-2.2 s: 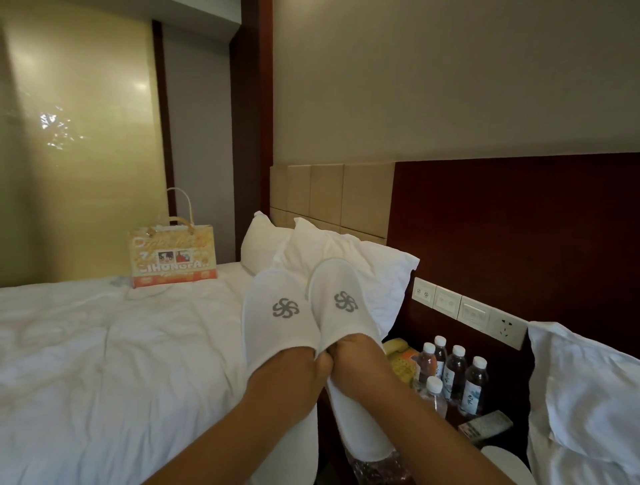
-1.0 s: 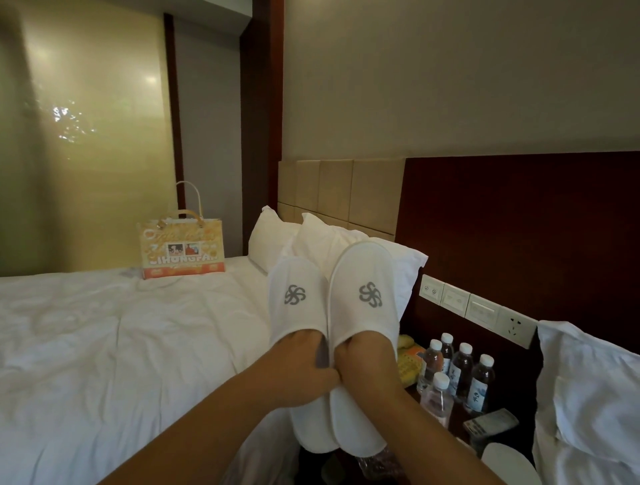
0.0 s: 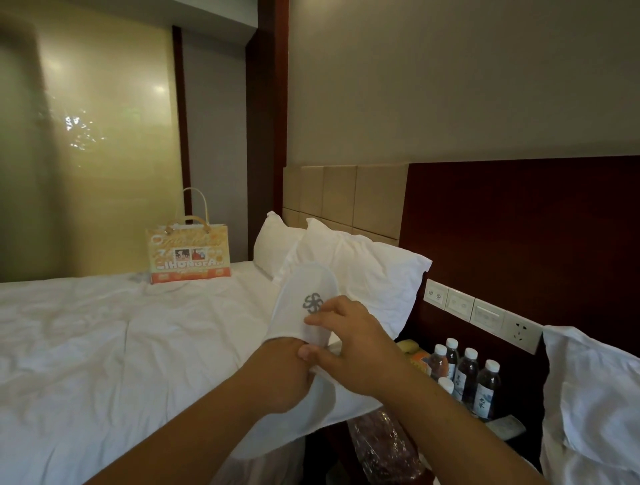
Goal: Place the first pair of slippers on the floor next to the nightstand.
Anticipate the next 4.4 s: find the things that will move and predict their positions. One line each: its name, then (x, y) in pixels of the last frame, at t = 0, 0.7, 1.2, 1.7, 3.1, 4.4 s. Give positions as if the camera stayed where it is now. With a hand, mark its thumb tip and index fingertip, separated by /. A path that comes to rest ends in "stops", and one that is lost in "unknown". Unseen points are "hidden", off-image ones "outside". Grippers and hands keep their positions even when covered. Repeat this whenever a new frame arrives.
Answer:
all-white slipper with logo: (292, 355) (279, 404) (278, 412) (260, 427) (233, 338) (238, 373)
all-white slipper with logo: (345, 398) (307, 342) (288, 348) (283, 358) (294, 365) (290, 342)
left hand: (311, 361)/(311, 350) (300, 372)/(302, 358) (287, 419)/(295, 381) (285, 376)/(291, 370) (220, 311)/(219, 279) (276, 407)/(253, 365)
right hand: (299, 348)/(302, 316) (287, 336)/(289, 329) (297, 338)/(288, 346) (303, 384)/(298, 366) (324, 359)/(322, 353) (264, 337)/(258, 345)

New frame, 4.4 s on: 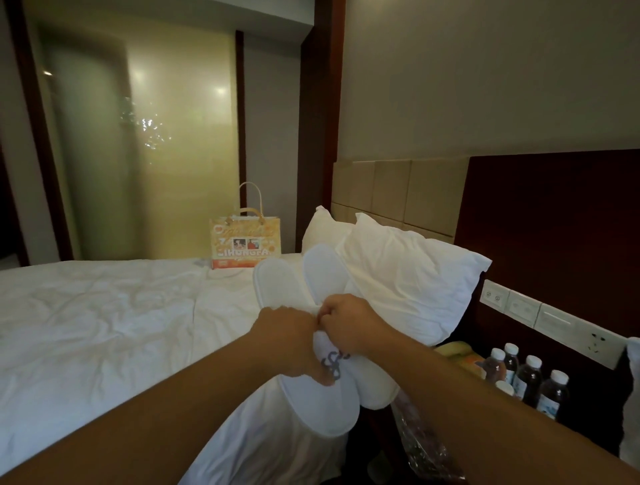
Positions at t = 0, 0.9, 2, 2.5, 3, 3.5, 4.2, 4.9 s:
all-white slipper with logo: (303, 348) (284, 365) (289, 381) (257, 418) outside outside outside outside
all-white slipper with logo: (350, 325) (346, 357) (346, 390) (318, 417) outside outside outside outside
left hand: (338, 382)/(314, 343) (289, 404)/(289, 362) (292, 407)/(299, 388) (263, 448)/(267, 416) outside/(172, 481) outside outside outside
right hand: (326, 319)/(321, 325) (322, 354)/(333, 356) (340, 414)/(325, 371) (306, 426)/(307, 410) outside/(205, 476) outside outside outside

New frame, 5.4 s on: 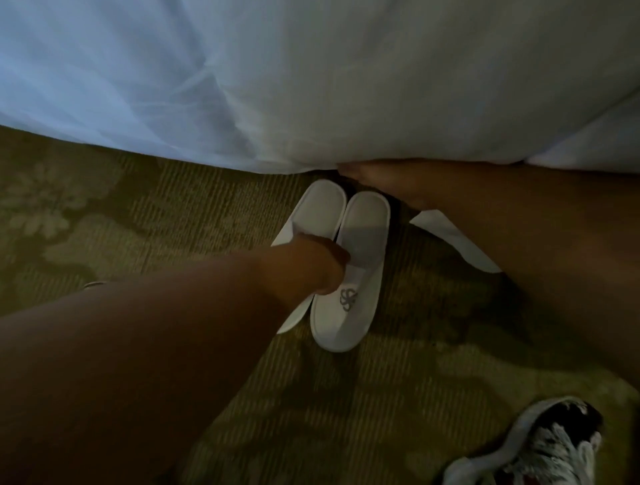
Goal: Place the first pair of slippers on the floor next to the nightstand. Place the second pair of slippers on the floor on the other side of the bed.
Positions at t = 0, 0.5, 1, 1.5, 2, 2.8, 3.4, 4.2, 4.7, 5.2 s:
all-white slipper with logo: (303, 250) (300, 274) (301, 274) (299, 273) (300, 276) (299, 276) (298, 283) (298, 283) hidden hidden
all-white slipper with logo: (354, 272) (354, 280) (356, 279) (356, 285) (353, 289) (353, 290) (381, 318) (381, 318) (381, 318) hidden
left hand: (330, 280)/(343, 256) (327, 284)/(342, 262) (338, 284)/(353, 248) (304, 298)/(310, 265) (308, 297)/(317, 270) (315, 295)/(319, 272) (345, 305)/(350, 234) unknown

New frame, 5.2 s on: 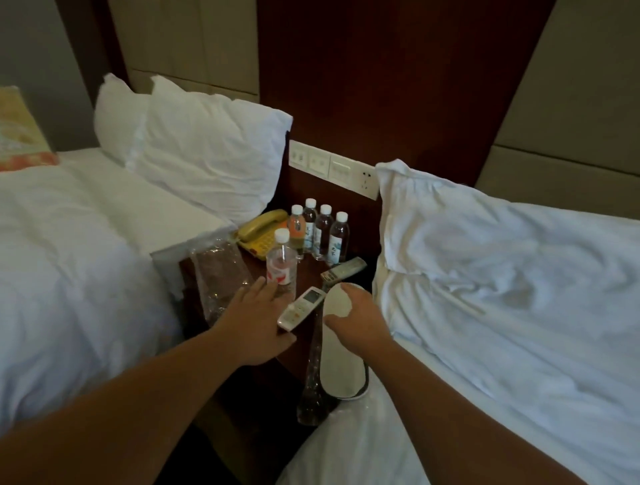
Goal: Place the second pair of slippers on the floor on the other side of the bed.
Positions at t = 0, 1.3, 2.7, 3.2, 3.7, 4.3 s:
white slipper with dark trim: (343, 342) (326, 314) hidden hidden hidden hidden
white slipper with dark trim: hidden (339, 323) outside outside outside outside
left hand: (298, 333)/(294, 285) (340, 349)/(349, 329) unknown
right hand: (324, 315)/(341, 282) (333, 312)/(336, 311) outside unknown

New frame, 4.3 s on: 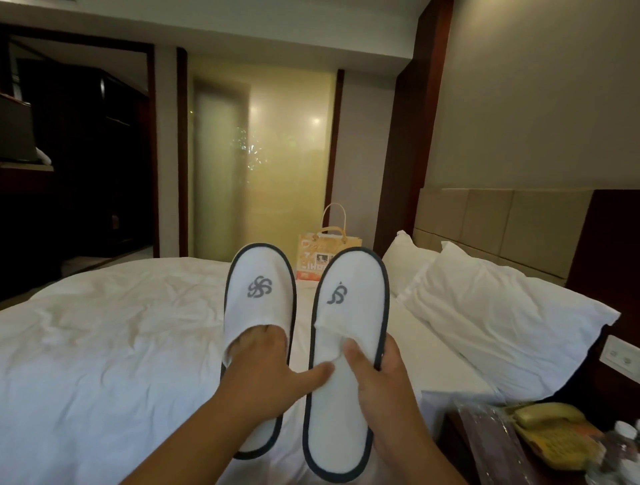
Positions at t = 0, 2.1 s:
white slipper with dark trim: (256, 345) (254, 371)
white slipper with dark trim: (345, 360) (330, 373)
left hand: (333, 363)/(288, 349) (308, 372)/(292, 365)
right hand: (347, 336)/(358, 327) (317, 352)/(308, 348)

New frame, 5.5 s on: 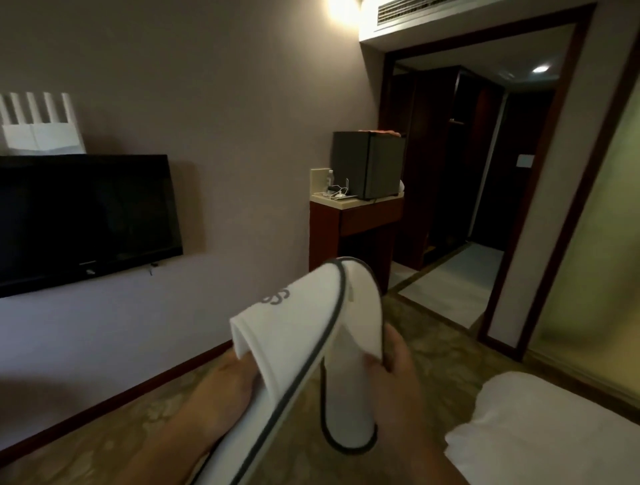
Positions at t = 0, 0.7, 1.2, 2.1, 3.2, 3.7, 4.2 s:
white slipper with dark trim: (280, 375) (319, 251) (374, 237) (475, 216) (574, 225) outside outside
white slipper with dark trim: (353, 355) (352, 254) (400, 236) (503, 224) (595, 230) outside outside
left hand: (249, 353)/(258, 339) (323, 242)/(299, 225) (376, 231)/(366, 221) (477, 212)/(473, 205) (578, 219)/(583, 216) outside outside
right hand: (368, 348)/(377, 321) (364, 252)/(376, 237) (403, 227)/(418, 226) (493, 232)/(501, 224) (566, 231)/(580, 238) outside outside

